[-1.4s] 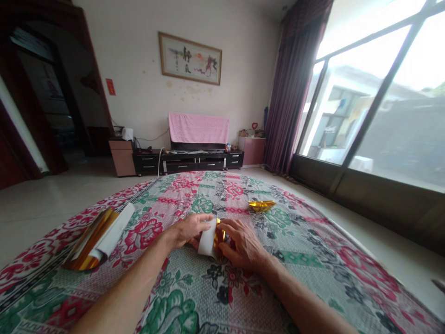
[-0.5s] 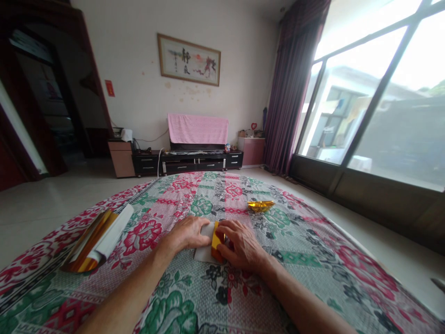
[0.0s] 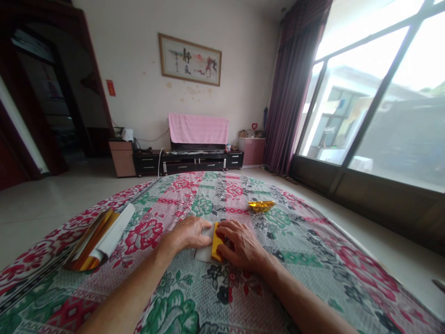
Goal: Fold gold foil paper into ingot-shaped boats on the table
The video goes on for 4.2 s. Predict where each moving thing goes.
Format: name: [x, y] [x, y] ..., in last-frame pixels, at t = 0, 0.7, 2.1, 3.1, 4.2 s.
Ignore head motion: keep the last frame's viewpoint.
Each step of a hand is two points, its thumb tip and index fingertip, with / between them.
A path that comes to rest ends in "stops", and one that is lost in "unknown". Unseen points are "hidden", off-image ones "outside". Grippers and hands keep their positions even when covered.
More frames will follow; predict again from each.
left hand: [207, 241]/[210, 235] [206, 223]/[207, 224] [217, 240]/[209, 230] stops

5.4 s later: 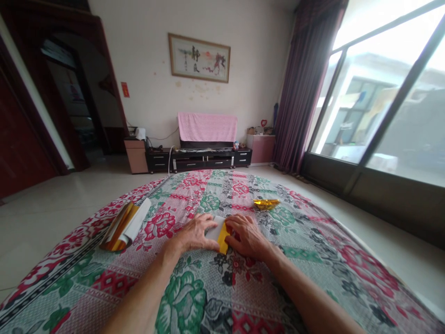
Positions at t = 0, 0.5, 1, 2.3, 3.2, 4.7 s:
gold foil sheet with white backing: [219, 234] [218, 233] [218, 232] [219, 225] stops
left hand: [219, 249]/[219, 226] [217, 251]/[219, 225] [214, 246]/[216, 222] [210, 237]/[218, 238] [215, 237]/[215, 237] [208, 235]/[212, 238]
right hand: [228, 238]/[228, 232] [227, 237]/[224, 235] [230, 244]/[223, 244] [230, 240]/[222, 236] [225, 237]/[221, 236] [223, 229]/[224, 235]

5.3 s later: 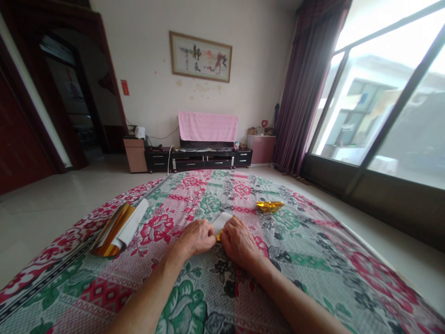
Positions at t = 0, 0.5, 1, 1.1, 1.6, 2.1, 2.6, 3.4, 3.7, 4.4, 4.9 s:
left hand: [210, 236]/[210, 241] [211, 236]/[212, 239] [211, 235]/[211, 239] [211, 235]/[211, 239] [211, 235]/[212, 239] [212, 236]/[213, 237] [211, 236]/[217, 237] stops

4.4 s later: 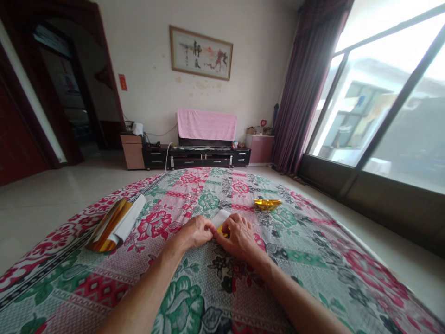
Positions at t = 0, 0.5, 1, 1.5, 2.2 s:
left hand: [209, 235]/[215, 234] [212, 235]/[215, 235] [209, 235]/[216, 236] [206, 229]/[213, 231] [206, 225]/[212, 224]
right hand: [216, 229]/[225, 232] [223, 234]/[224, 232] [239, 220]/[232, 218] [238, 219]/[237, 208] [238, 224]/[236, 213]

